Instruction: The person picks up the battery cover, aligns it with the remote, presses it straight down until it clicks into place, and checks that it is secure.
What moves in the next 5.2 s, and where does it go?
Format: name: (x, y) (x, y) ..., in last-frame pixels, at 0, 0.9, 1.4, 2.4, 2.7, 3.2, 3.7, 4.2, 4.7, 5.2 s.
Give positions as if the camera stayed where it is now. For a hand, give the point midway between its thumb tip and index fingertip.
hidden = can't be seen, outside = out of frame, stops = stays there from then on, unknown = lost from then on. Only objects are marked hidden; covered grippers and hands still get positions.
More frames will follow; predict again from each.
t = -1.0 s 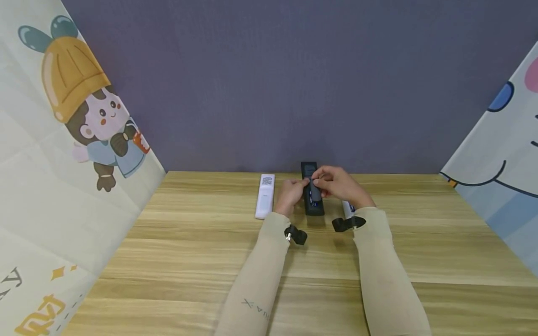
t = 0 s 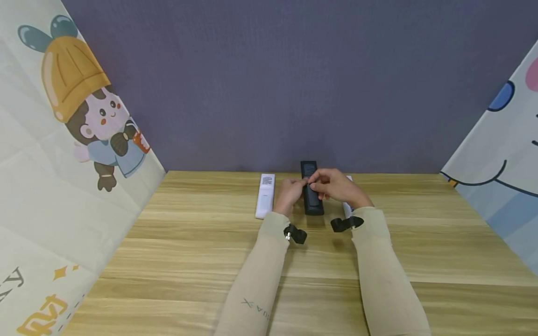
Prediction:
black remote control: (312, 188) (311, 187) (311, 187) (313, 177) (314, 174) (315, 174) (314, 181) stops
black battery cover: (313, 196) (313, 196) (313, 197) (316, 186) (317, 183) (318, 183) (317, 191) stops
left hand: (310, 182) (311, 182) (310, 182) (312, 172) (312, 168) (313, 169) (313, 175) stops
right hand: (313, 185) (313, 187) (313, 187) (317, 176) (318, 172) (319, 173) (319, 180) stops

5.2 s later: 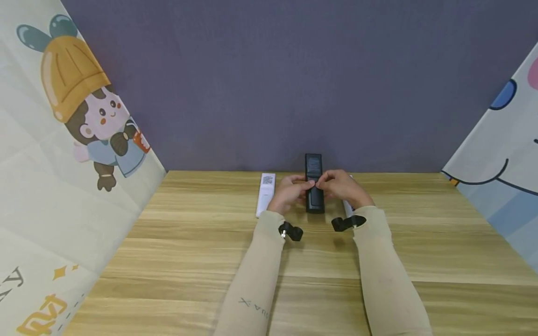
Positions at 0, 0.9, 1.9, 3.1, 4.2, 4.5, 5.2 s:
black remote control: (314, 183) (313, 183) (312, 184) (312, 188) (306, 194) (306, 196) (295, 208)
black battery cover: (314, 196) (315, 197) (314, 197) (314, 199) (310, 204) (308, 205) (305, 212)
left hand: (316, 181) (316, 183) (315, 182) (312, 181) (309, 188) (308, 189) (305, 196)
right hand: (320, 185) (320, 187) (321, 187) (320, 186) (314, 189) (312, 192) (309, 200)

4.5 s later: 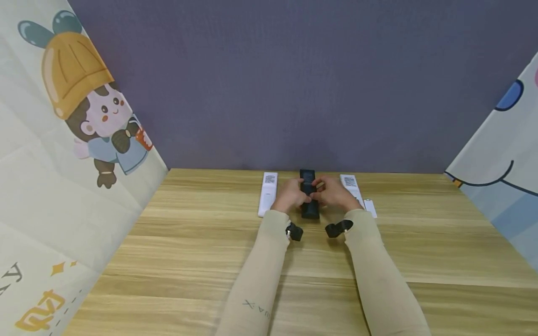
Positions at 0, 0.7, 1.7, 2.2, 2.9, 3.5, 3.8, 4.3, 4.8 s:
left hand: (310, 189) (306, 196) (304, 201) (305, 201) (304, 201) (315, 187) (328, 180) (339, 184) (353, 201)
right hand: (314, 191) (311, 200) (310, 203) (310, 203) (311, 200) (322, 186) (339, 187) (374, 192) (375, 200)

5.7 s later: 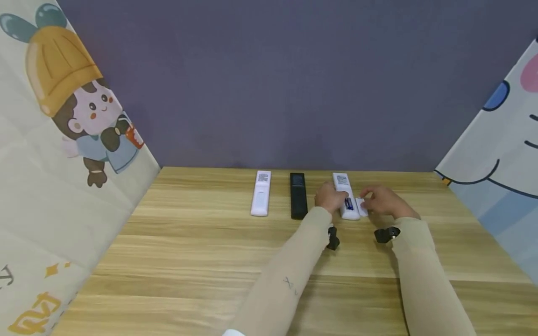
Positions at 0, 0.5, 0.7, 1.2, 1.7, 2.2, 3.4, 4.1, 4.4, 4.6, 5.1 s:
white remote control: (346, 195) (345, 194) (345, 194) (345, 194) (348, 194) (349, 194) (319, 243) (321, 243) (320, 243) (320, 245) (318, 247)
white battery cover: (361, 206) (360, 205) (359, 206) (359, 206) (359, 206) (360, 205) (361, 230) stops
left hand: (347, 194) (349, 195) (350, 197) (350, 197) (351, 198) (348, 195) (344, 216) stops
right hand: (366, 202) (363, 203) (363, 204) (363, 204) (363, 204) (364, 205) (368, 227) stops

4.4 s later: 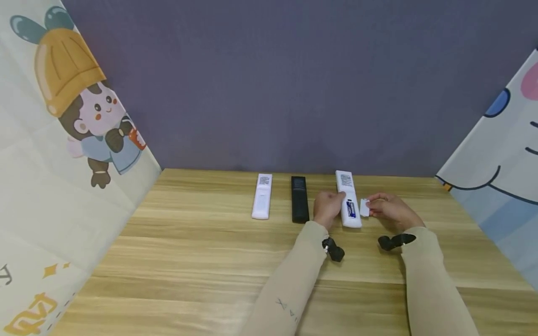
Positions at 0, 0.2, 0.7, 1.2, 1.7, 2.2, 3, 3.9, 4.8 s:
white battery cover: (365, 207) (364, 208) (364, 207) (366, 197) (366, 190) (365, 190) (361, 192) (357, 195) (354, 201)
right hand: (370, 204) (370, 204) (370, 202) (373, 191) (374, 183) (374, 182) (370, 184) (365, 187) (363, 192)

